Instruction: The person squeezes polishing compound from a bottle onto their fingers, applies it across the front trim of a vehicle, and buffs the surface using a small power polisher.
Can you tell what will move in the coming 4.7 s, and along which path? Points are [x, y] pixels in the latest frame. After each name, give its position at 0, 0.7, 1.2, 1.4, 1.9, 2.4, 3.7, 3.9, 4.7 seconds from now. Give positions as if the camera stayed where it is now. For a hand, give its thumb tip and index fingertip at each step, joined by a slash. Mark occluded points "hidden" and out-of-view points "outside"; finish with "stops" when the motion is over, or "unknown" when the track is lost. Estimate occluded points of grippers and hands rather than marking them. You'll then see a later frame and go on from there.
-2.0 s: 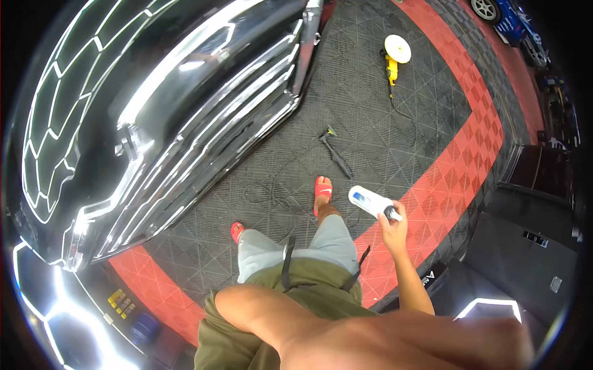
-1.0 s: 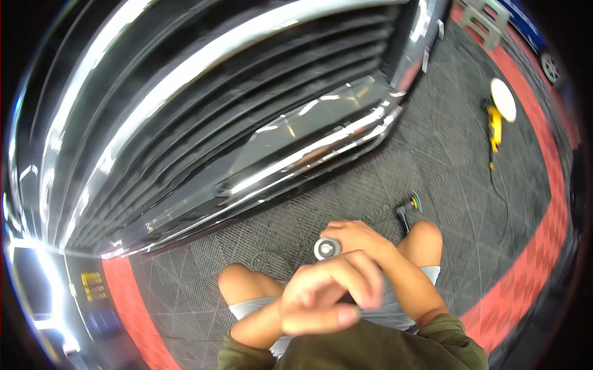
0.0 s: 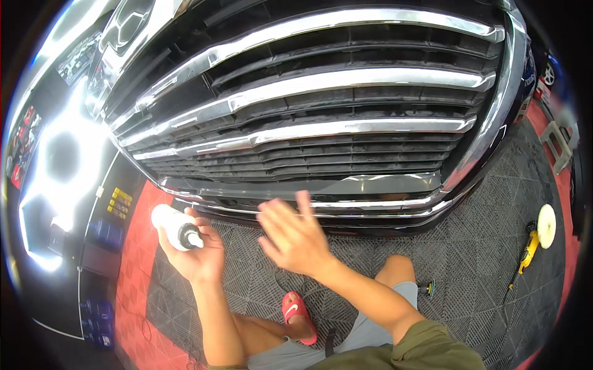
white MTX polishing compound squeeze bottle: [174, 226] [203, 232] [198, 221] [186, 221] [198, 225] [193, 222] [203, 219] [202, 220] [192, 252]
left hand: [161, 227]/[182, 210] [222, 230]/[224, 217] [227, 227]/[218, 220] [222, 227]/[209, 218] [225, 228]/[217, 217] [217, 226]/[211, 215] [230, 227]/[228, 216] [227, 227]/[229, 216] [227, 244]/[210, 229]
right hand: [267, 243]/[272, 214] [301, 267]/[307, 276] [278, 254]/[278, 242] [270, 247]/[271, 230] [268, 247]/[263, 231] [260, 249]/[254, 234] [268, 249]/[260, 237] [268, 251]/[260, 239] [278, 244]/[272, 236]

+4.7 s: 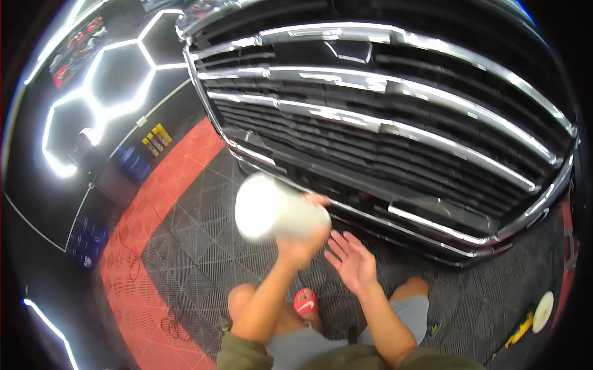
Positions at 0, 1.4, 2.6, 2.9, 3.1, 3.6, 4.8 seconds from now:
white MTX polishing compound squeeze bottle: [278, 211] [260, 204] [279, 176] [260, 172] [250, 171] [285, 175] [254, 173]
left hand: [325, 216]/[312, 194] [258, 192]/[275, 192] [292, 180]/[304, 165] [269, 174]/[281, 160] [260, 171]/[272, 158] [299, 178]/[306, 161] [274, 177]/[274, 158]
right hand: [352, 234]/[345, 225] [458, 247]/[483, 226] [374, 209]/[394, 179] [330, 203]/[340, 170] [325, 201]/[330, 173] [373, 211]/[382, 185] [316, 204]/[328, 187]

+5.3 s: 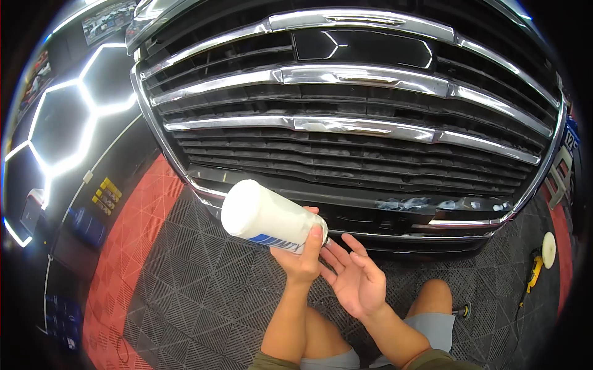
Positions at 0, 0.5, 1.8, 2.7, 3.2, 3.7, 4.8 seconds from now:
white MTX polishing compound squeeze bottle: [271, 219] [238, 230] [231, 235] [215, 243] [181, 269] [178, 278] [204, 254]
left hand: [315, 225]/[301, 207] [268, 215]/[267, 204] [251, 233]/[260, 212] [232, 230]/[237, 217] [184, 255]/[189, 240] [176, 265]/[181, 248] [203, 240]/[215, 226]
right hand: [355, 252]/[344, 230] [373, 236]/[392, 202] [326, 248]/[333, 222] [343, 227]/[361, 200] [241, 212]/[246, 188] [252, 209]/[246, 186] [381, 229]/[380, 221]

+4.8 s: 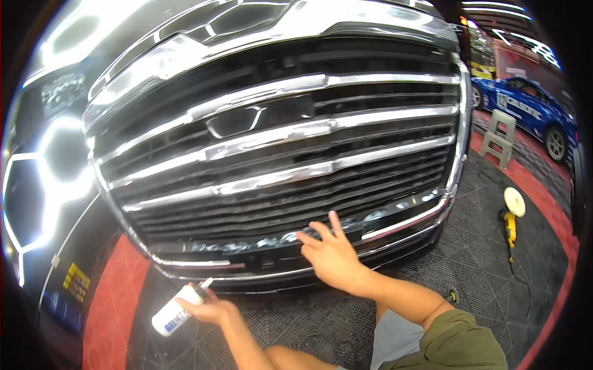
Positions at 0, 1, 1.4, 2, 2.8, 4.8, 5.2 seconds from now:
white MTX polishing compound squeeze bottle: [178, 310] [199, 302] [200, 301] [204, 301] hidden hidden hidden
small black power polisher: [420, 317] [420, 317] [420, 317] [420, 317] [420, 317] [491, 294] [536, 183]
left hand: [174, 297]/[182, 286] [188, 288]/[197, 283] [190, 287]/[200, 281] [193, 286]/[203, 282] [305, 360]/[301, 367] [410, 297]/[396, 290] [504, 258]/[493, 247]
right hand: [314, 253]/[312, 248] [430, 222]/[428, 224] [413, 226]/[414, 226] [448, 206]/[448, 203] [455, 294]/[461, 287] [450, 337]/[458, 328] [497, 280]/[503, 266]

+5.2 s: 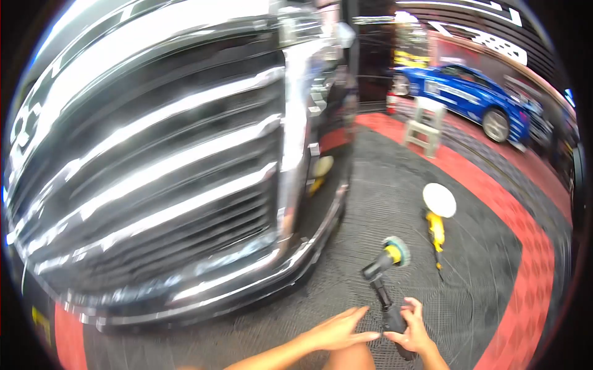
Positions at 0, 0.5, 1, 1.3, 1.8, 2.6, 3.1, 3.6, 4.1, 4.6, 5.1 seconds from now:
small black power polisher: [389, 310] [329, 330] [237, 353] [164, 346] [162, 335] [163, 334] [157, 335] [166, 330] [130, 332] [133, 329] [160, 322]
left hand: [374, 331]/[365, 307] [344, 338]/[328, 325] [188, 332]/[199, 324] [127, 321]/[132, 300] [131, 306]/[141, 287] [133, 300]/[145, 284] [127, 303]/[136, 287] [132, 296]/[142, 284] [104, 299]/[112, 288] [107, 295]/[117, 283] [130, 290]/[142, 276]
right hand: [382, 338]/[395, 318] [328, 294]/[334, 260] outside/[256, 348] outside/[181, 343] [171, 359]/[184, 334] [171, 351]/[184, 325] [162, 356]/[173, 325] [165, 350]/[175, 321] [126, 340]/[140, 324] [129, 339]/[144, 322] [159, 340]/[175, 318]

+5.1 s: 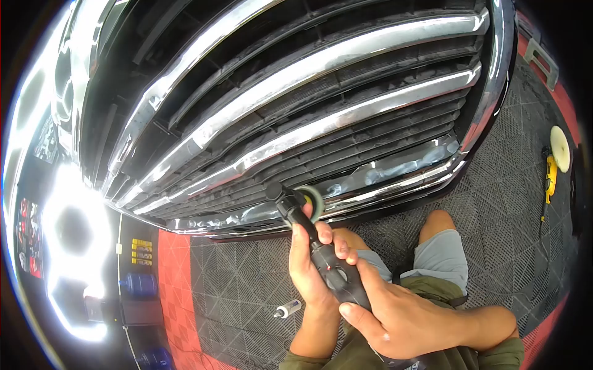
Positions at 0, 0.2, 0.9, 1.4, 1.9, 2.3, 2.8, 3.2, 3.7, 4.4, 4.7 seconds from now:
small black power polisher: [332, 266] [330, 270] [369, 268] [379, 265] [423, 256] [409, 258] [385, 262] [406, 255] [421, 255] [449, 250] [473, 241]
left hand: [288, 229]/[303, 205] [291, 230]/[307, 205] [327, 227]/[343, 202] [340, 225]/[355, 200] [392, 219]/[402, 192] [384, 220]/[389, 194] [361, 227]/[360, 203] [381, 219]/[379, 195] [395, 218]/[400, 192] [426, 213]/[427, 188] [456, 203]/[457, 178]
right hand: [347, 307]/[357, 262] [352, 309]/[362, 261] [393, 311]/[398, 263] [406, 306]/[411, 255] [439, 306]/[443, 252] [428, 304]/[434, 251] [404, 305]/[411, 253] [417, 299]/[423, 252] [431, 302]/[440, 247] [465, 293]/[471, 245] [477, 289]/[483, 240]

